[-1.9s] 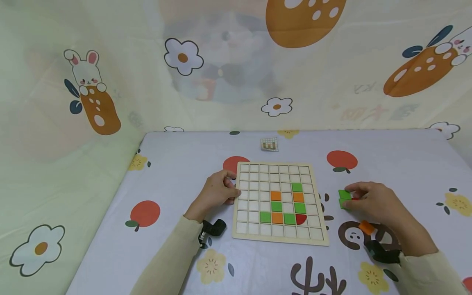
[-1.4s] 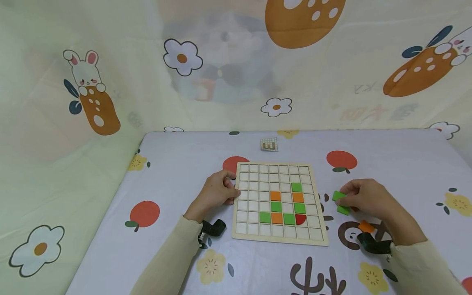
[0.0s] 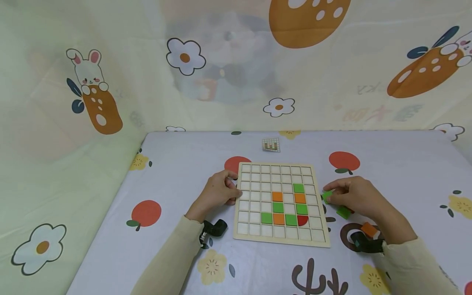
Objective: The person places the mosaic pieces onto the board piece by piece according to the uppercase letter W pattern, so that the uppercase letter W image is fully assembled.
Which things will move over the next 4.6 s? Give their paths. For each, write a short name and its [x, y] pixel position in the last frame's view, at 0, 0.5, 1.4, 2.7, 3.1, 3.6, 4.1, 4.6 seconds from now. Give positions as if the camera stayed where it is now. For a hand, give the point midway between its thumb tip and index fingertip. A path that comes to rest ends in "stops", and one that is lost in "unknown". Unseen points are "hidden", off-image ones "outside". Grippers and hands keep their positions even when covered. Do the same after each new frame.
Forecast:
green square tile: [327, 196] [328, 197] [282, 186] [256, 184] stops
right hand: [329, 194] [331, 198] [288, 187] [264, 185] stops

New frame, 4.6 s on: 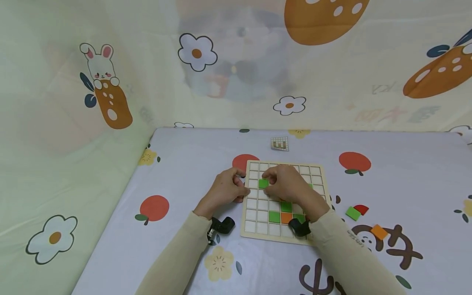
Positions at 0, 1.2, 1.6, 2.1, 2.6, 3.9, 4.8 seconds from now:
orange square tile: [380, 232] [380, 232] [380, 232] [376, 229] [357, 226] [311, 203] [273, 193]
right hand: [271, 183] [368, 212] [377, 227] [373, 225] [361, 220] [316, 206] [281, 194]

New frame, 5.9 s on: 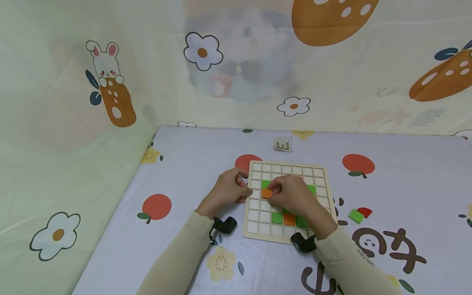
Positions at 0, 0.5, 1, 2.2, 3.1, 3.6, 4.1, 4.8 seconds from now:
green square tile: [356, 216] [356, 216] [356, 216] [356, 216] [356, 216] [356, 215] [347, 218] [343, 216]
right hand: [275, 195] [275, 195] [276, 195] [283, 190] [349, 199] [358, 213] [351, 216] [346, 212]

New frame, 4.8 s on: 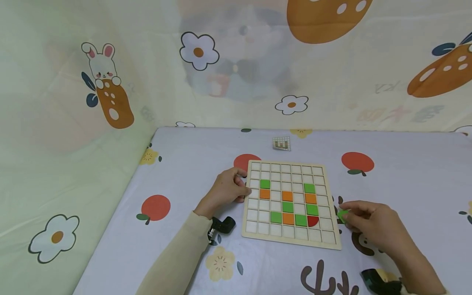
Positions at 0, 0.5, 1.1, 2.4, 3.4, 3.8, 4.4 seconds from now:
green square tile: [342, 215] [342, 213] [325, 207] [268, 201] stops
right hand: [346, 210] [346, 213] [328, 208] [275, 203] [272, 204] stops

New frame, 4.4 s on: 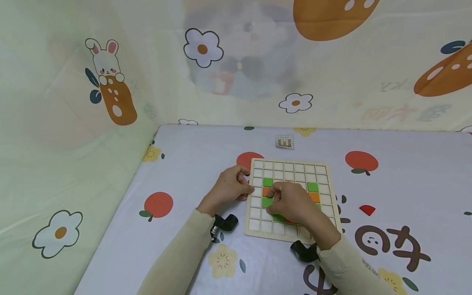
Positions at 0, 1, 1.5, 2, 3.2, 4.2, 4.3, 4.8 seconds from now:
red quarter-circle tile: [367, 210] [367, 210] hidden hidden [362, 212] [351, 221] [351, 221] [354, 216]
right hand: [274, 203] [290, 197] [323, 195] [360, 198] [370, 211] [353, 221] [353, 221] [352, 213]

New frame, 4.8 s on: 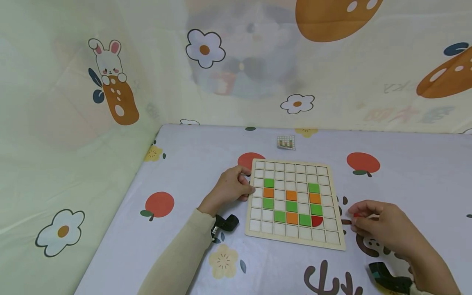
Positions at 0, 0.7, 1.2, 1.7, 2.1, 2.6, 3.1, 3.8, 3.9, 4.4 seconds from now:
red quarter-circle tile: [355, 217] [344, 219] [339, 216] [319, 213] [290, 212] [272, 212] [268, 213] [267, 214] [267, 214] hidden
right hand: [353, 214] [347, 211] [343, 211] [323, 209] [296, 208] [280, 208] [276, 209] stops

